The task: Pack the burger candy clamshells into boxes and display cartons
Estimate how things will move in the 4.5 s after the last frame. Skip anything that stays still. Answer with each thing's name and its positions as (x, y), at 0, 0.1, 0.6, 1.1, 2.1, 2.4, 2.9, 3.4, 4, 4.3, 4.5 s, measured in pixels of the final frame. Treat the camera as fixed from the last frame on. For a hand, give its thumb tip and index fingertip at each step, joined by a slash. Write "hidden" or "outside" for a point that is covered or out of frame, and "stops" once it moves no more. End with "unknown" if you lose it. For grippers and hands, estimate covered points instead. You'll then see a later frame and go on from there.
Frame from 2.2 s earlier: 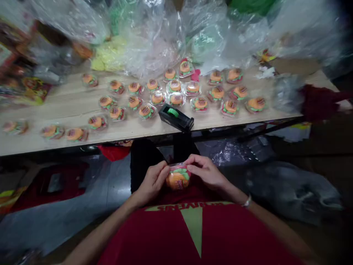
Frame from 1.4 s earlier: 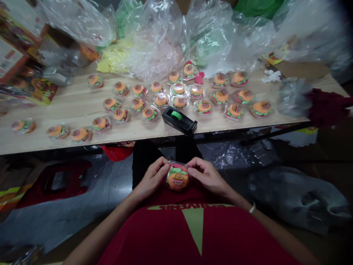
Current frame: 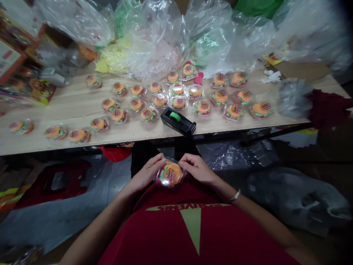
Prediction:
burger candy in clear clamshell: (170, 174) (171, 177) (168, 181) (168, 185) (167, 184) (168, 184) (169, 177) (170, 182) stops
left hand: (167, 160)/(161, 166) (168, 161)/(159, 169) (160, 166)/(158, 175) (171, 171)/(169, 179) (170, 174)/(172, 176) (172, 172)/(171, 177) (171, 165)/(170, 170) (172, 169)/(175, 173) (172, 170)/(176, 176) (171, 166)/(173, 173) (172, 166)/(175, 173)
right hand: (178, 163)/(181, 167) (178, 166)/(181, 170) (177, 175)/(174, 172) (175, 178)/(175, 175) (173, 179)/(174, 177) (177, 177)/(175, 177) (177, 170)/(177, 168) (174, 175)/(178, 175) (177, 175)/(179, 178) (175, 182)/(180, 180) (177, 176)/(181, 180)

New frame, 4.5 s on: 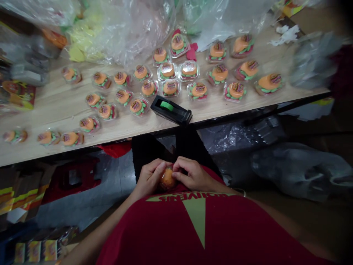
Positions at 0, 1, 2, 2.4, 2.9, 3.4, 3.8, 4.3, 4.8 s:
burger candy in clear clamshell: (168, 178) (164, 174) (161, 157) (162, 149) (164, 144) (165, 149) (162, 148) (164, 144) (183, 181)
left hand: (166, 164)/(172, 169) (165, 159)/(160, 165) (159, 142)/(155, 148) (162, 134)/(158, 140) (163, 127)/(159, 134) (165, 133)/(160, 139) (160, 131)/(155, 138) (154, 131)/(153, 140) (179, 169)/(182, 166)
right hand: (173, 174)/(178, 177) (170, 165)/(174, 160) (185, 112)/(184, 113) (188, 114)/(192, 116) (191, 117)/(193, 120) (173, 142)/(178, 143) (173, 137)/(175, 139) (176, 139)/(173, 132) (189, 159)/(181, 155)

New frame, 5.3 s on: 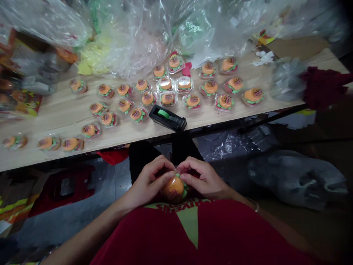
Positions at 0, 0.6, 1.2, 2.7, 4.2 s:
burger candy in clear clamshell: (174, 188) (174, 182) (172, 181) (174, 178) (170, 190)
left hand: (175, 171)/(175, 174) (176, 168)/(173, 173) (169, 167)/(174, 163) (166, 165)/(168, 161) (170, 178)/(171, 178)
right hand: (182, 177)/(178, 173) (176, 167)/(179, 172) (173, 164)/(177, 170) (181, 172)/(175, 168) (174, 181)/(175, 180)

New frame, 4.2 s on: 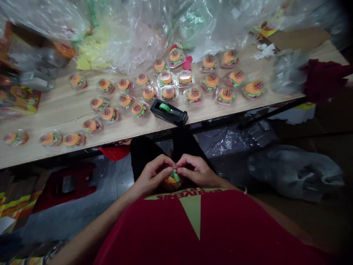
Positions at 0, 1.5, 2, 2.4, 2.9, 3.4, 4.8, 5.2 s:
left hand: (173, 169)/(174, 169) (166, 174)/(165, 175) (169, 175)/(168, 174) (172, 177)/(172, 178) (170, 170)/(166, 173) (169, 166)/(166, 162) (168, 169)/(171, 167) (166, 169)/(171, 166)
right hand: (177, 171)/(178, 171) (173, 177)/(167, 176) (171, 168)/(174, 173) (171, 173)/(176, 174) (174, 180)/(174, 176) (175, 165)/(179, 168) (175, 173)/(178, 172) (174, 172)/(177, 170)

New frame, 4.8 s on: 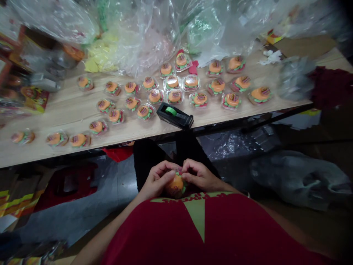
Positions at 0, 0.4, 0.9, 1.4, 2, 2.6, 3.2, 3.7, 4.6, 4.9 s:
burger candy in clear clamshell: (175, 185) (176, 185) (177, 183) (185, 175) (189, 187) (191, 185) (180, 170) (177, 172) (178, 182) (178, 182)
left hand: (176, 173)/(178, 171) (173, 173)/(178, 170) (177, 171)/(180, 171) (175, 170)/(176, 160) (186, 176)/(183, 177) (191, 174)/(185, 178) (175, 163)/(176, 158) (172, 161)/(173, 160) (181, 167)/(176, 171) (177, 170)/(178, 174)
right hand: (182, 177)/(185, 176) (181, 177)/(183, 175) (183, 173)/(184, 172) (187, 159)/(184, 157) (193, 171)/(189, 172) (192, 171)/(191, 173) (190, 159)/(191, 163) (185, 163)/(184, 163) (185, 170)/(184, 172) (184, 172)/(182, 174)

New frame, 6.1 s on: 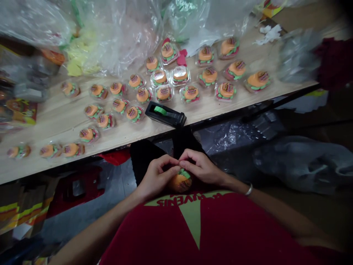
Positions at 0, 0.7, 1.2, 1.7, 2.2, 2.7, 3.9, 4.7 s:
burger candy in clear clamshell: (180, 180) (164, 190) (166, 188) (166, 188) (167, 188) (165, 184) (167, 191) (163, 190)
left hand: (180, 167)/(179, 165) (170, 182)/(172, 180) (169, 178)/(169, 178) (168, 178)/(168, 177) (167, 176)/(167, 174) (165, 172)/(164, 170) (166, 179)/(167, 178) (161, 181)/(167, 177)
right hand: (180, 163)/(181, 165) (172, 182)/(175, 178) (171, 178)/(172, 176) (170, 183)/(173, 179) (170, 180)/(170, 178) (172, 174)/(166, 170) (170, 181)/(167, 181) (167, 184)/(166, 186)

